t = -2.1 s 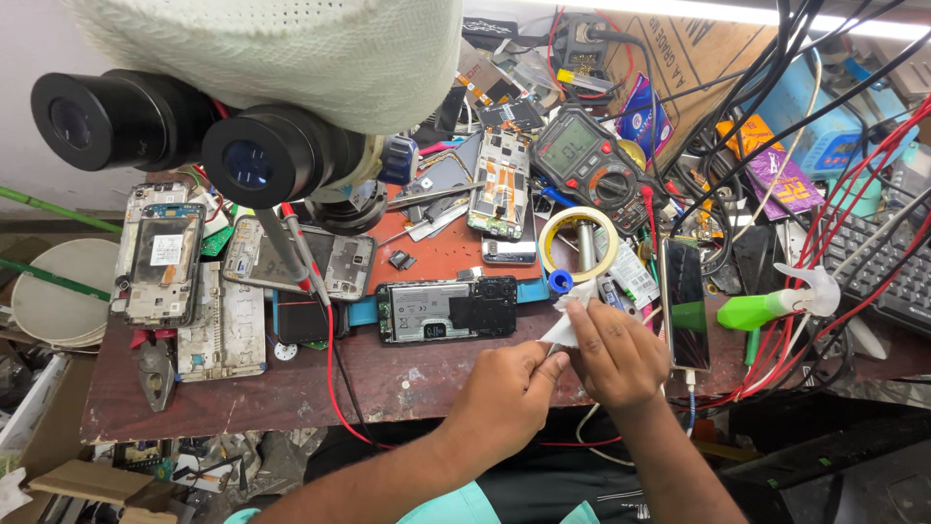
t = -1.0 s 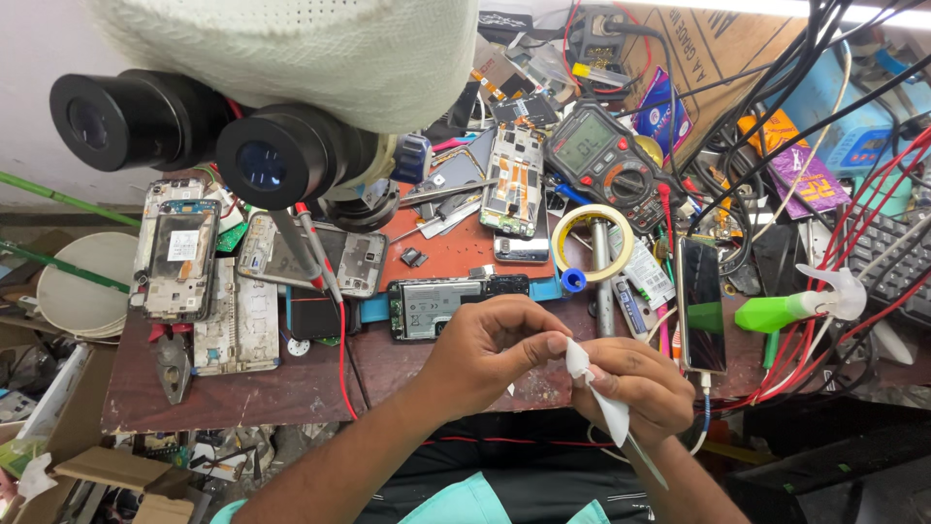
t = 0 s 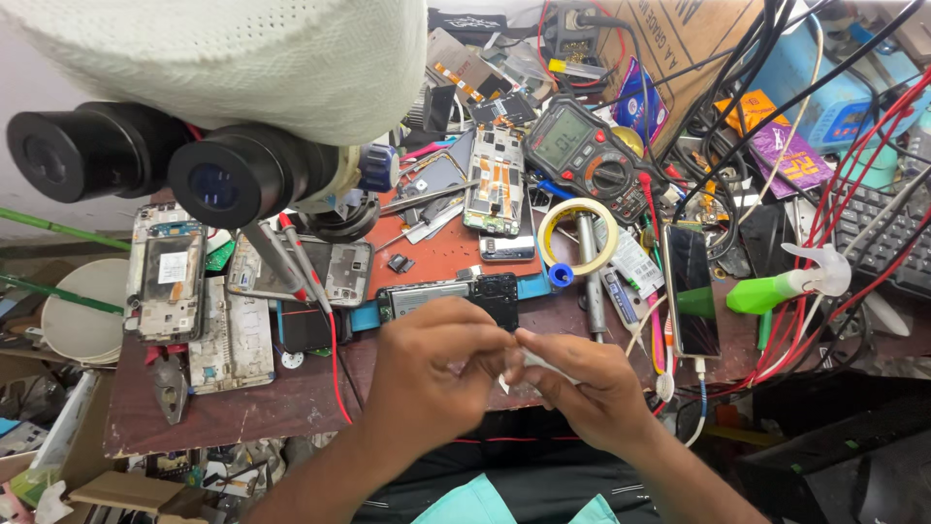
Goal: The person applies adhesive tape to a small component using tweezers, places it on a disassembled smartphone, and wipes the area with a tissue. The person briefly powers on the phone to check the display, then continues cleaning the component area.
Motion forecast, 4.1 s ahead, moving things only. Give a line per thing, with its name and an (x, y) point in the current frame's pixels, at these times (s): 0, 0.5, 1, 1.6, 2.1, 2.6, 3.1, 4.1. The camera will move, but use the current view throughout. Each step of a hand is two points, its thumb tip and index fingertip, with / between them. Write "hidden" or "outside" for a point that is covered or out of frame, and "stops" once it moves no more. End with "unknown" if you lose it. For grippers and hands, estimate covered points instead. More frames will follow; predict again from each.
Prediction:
white tissue: (527, 364) (583, 376) (552, 377) (539, 336) (536, 300) (536, 312) (530, 327) (526, 333)
metal tweezers: (554, 370) (633, 443) (632, 418) (628, 374) (600, 327) (609, 339) (610, 358) (597, 371)
disassembled black smartphone: (448, 298) (448, 298) (448, 298) (448, 298) (458, 308) (459, 312) (458, 317) (471, 320)
left hand: (517, 355)/(512, 343) (543, 359)/(539, 357) (534, 367)/(532, 357) (519, 342)/(513, 319) (482, 329)/(459, 287) (490, 332)/(487, 311) (479, 347)/(482, 327) (486, 343)/(487, 329)
right hand: (527, 378)/(517, 331) (569, 407)/(577, 328) (570, 394)/(568, 376) (568, 353)/(565, 338) (558, 311)/(551, 299) (559, 328)/(552, 311) (554, 346)/(547, 329) (546, 358)/(534, 337)

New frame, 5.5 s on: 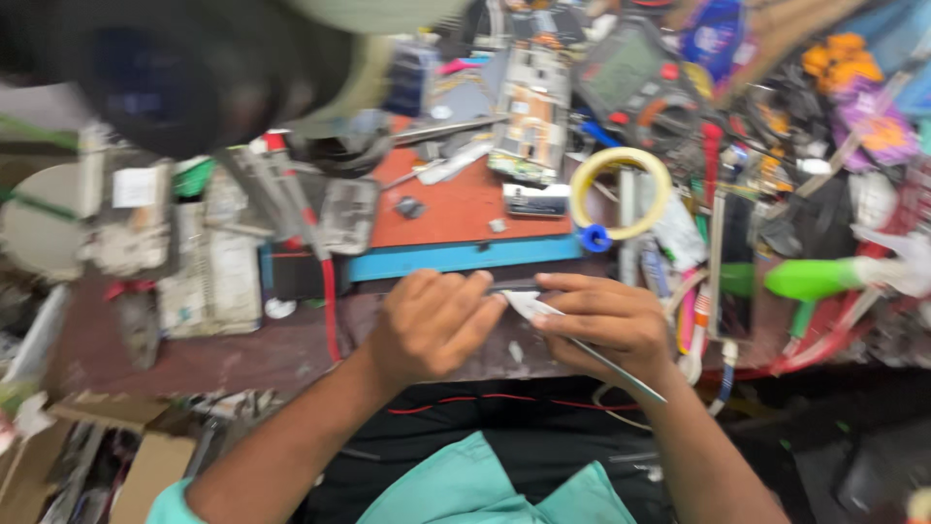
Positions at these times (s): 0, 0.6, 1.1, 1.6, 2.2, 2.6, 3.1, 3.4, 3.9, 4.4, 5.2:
white tissue: (527, 306) (507, 303) (510, 302) (529, 306) (534, 303) (541, 303) (541, 303) (540, 304) (541, 303) (540, 300) (532, 301)
metal tweezers: (599, 358) (577, 356) (575, 358) (598, 358) (601, 358) (611, 358) (609, 358) (608, 359) (612, 358) (604, 358) (596, 358)
right hand: (544, 329)/(538, 318) (524, 332)/(518, 316) (525, 333)/(522, 316) (544, 331)/(539, 315) (548, 331)/(542, 314) stops

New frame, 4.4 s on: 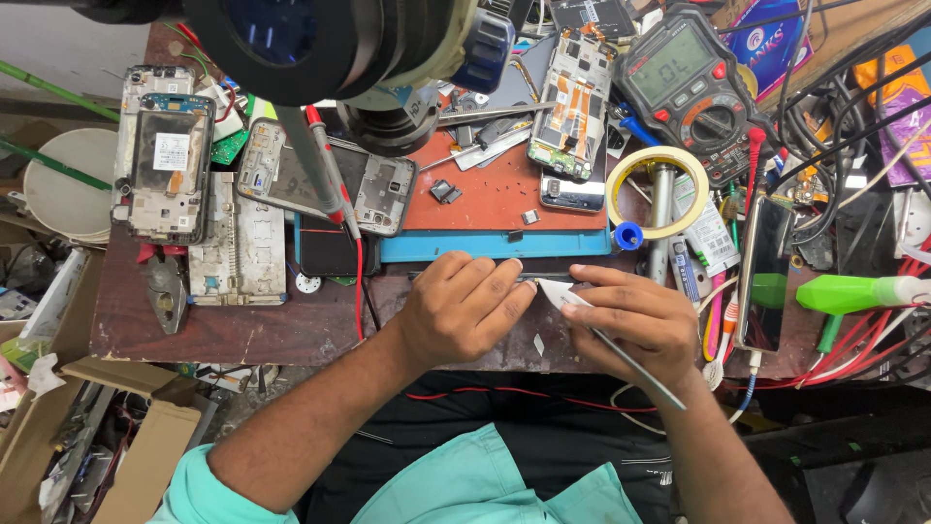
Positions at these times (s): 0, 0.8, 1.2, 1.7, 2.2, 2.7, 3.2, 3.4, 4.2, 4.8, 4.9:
white tissue: (561, 294) (554, 295) (556, 293) (588, 292) (657, 282) (667, 305) (605, 277) (588, 285) (551, 296) stops
metal tweezers: (623, 357) (615, 357) (616, 354) (669, 340) (670, 335) (672, 329) (673, 324) (667, 333) (610, 358) stops
right hand: (572, 320)/(568, 304) (571, 320)/(563, 304) (568, 319)/(565, 301) (609, 322)/(607, 304) (685, 285)/(668, 280) (701, 309)/(687, 298) (619, 306)/(625, 279) (601, 308)/(611, 286) (551, 314)/(572, 312) stops

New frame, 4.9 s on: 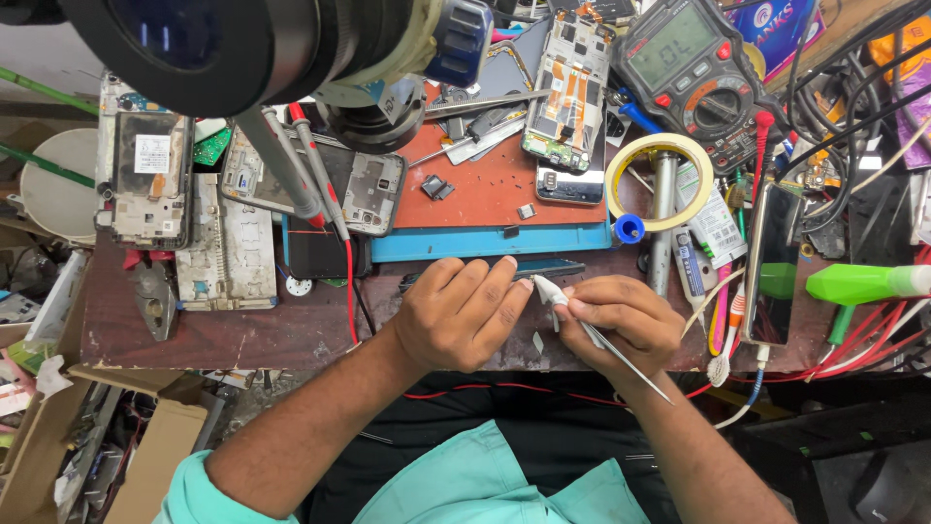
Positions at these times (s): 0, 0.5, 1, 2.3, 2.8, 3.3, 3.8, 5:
white tissue: (550, 291) (549, 292) (548, 294) (677, 289) (592, 285) (590, 288) (573, 292) (549, 289)
metal tweezers: (611, 349) (613, 351) (611, 355) hidden (676, 307) (680, 293) (677, 297) (641, 385)
left hand: (513, 299)/(521, 274) (513, 298)/(523, 275) (513, 300)/(523, 277) (514, 297)/(521, 281) (527, 301)/(523, 279) (530, 282)/(520, 272) (524, 285)/(528, 275) (534, 297)/(523, 279)
right hand: (553, 308)/(571, 305) (554, 308)/(572, 305) (556, 308)/(572, 307) (699, 270)/(679, 273) (616, 294)/(627, 279) (638, 293)/(632, 275) (622, 292)/(623, 277) (563, 351)/(584, 332)

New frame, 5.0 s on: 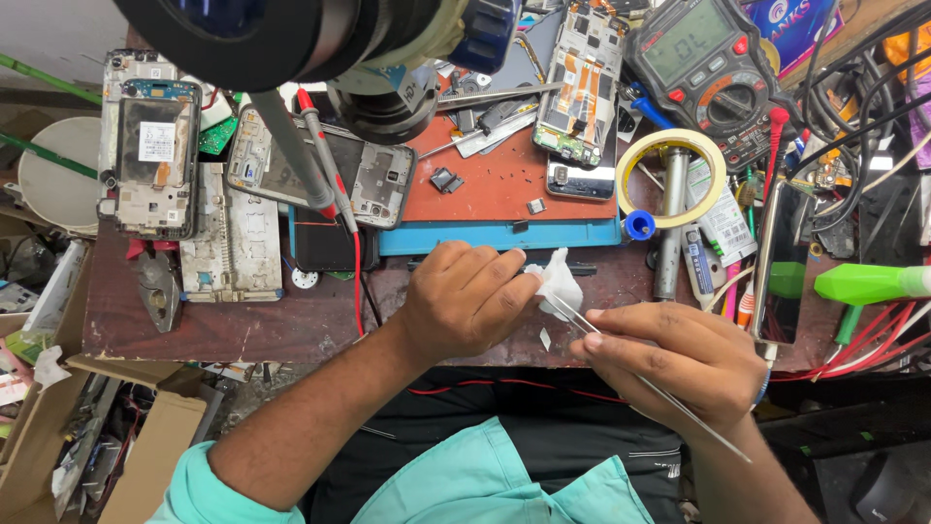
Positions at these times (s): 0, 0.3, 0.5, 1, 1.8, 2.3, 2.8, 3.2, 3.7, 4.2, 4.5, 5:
white tissue: (557, 285) (555, 273) (562, 272) (540, 279) (547, 286) (537, 300) (531, 329) (554, 310) (597, 302) (580, 286) (573, 283) (571, 283)
metal tweezers: (650, 383) (652, 369) (655, 382) (652, 359) (642, 307) (601, 297) (610, 307) (632, 300) (667, 393) (678, 350) (668, 349) (667, 349)
disassembled black smartphone: (524, 266) (524, 267) (522, 268) (571, 273) (568, 275) (555, 271) (532, 272) (550, 273) (543, 269) (549, 273) (548, 274) hidden
left hand: (541, 293)/(531, 275) (546, 292)/(535, 274) (552, 314)/(531, 285) (537, 290)/(536, 279) (542, 291)/(531, 273) (532, 295)/(525, 278) (528, 301)/(530, 284) (543, 302)/(537, 265) (562, 303)/(527, 257) (541, 283)/(533, 251) stops
right hand: (571, 348)/(594, 329) (587, 333)/(601, 319) (593, 329)/(612, 323) (587, 328)/(604, 320) (599, 304)/(601, 288) (602, 285)/(569, 294) (594, 284)/(574, 303) (600, 291)/(601, 308) (595, 339)/(625, 336) (599, 331)/(646, 326) (586, 326)/(632, 325) (589, 320)/(636, 323)

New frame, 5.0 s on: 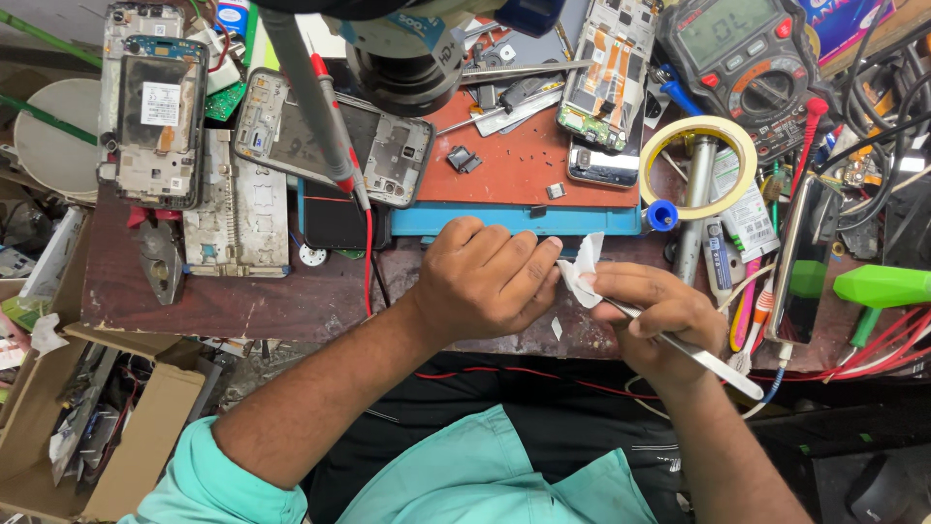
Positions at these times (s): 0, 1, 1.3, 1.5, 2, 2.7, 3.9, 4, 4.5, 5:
white tissue: (582, 272) (580, 288) (574, 289) (572, 287) (623, 293) (602, 284) (586, 300) (596, 302) (593, 311) (604, 320)
metal tweezers: (678, 344) (673, 340) (667, 340) (667, 334) (743, 307) (706, 290) (704, 325) (713, 325) (716, 329) (722, 312)
disassembled black smartphone: hidden hidden hidden hidden (565, 259) (561, 258) (563, 260) (565, 257) (565, 259) (543, 255)
left hand: (552, 268)/(549, 239) (555, 267)/(549, 241) (554, 267)/(548, 241) (553, 267)/(547, 241) (547, 267)/(547, 238) (542, 265)/(548, 238) (546, 266)/(549, 239) (545, 266)/(549, 239) (546, 265)/(548, 240) (568, 297)/(539, 270)
right hand: (598, 310)/(647, 316) (600, 301)/(652, 326) (596, 301)/(650, 328) (596, 298)/(650, 324) (662, 294)/(712, 310) (634, 288)/(687, 289) (616, 306)/(679, 315) (625, 308)/(691, 316) (624, 318)/(687, 327) (639, 317)/(701, 323)

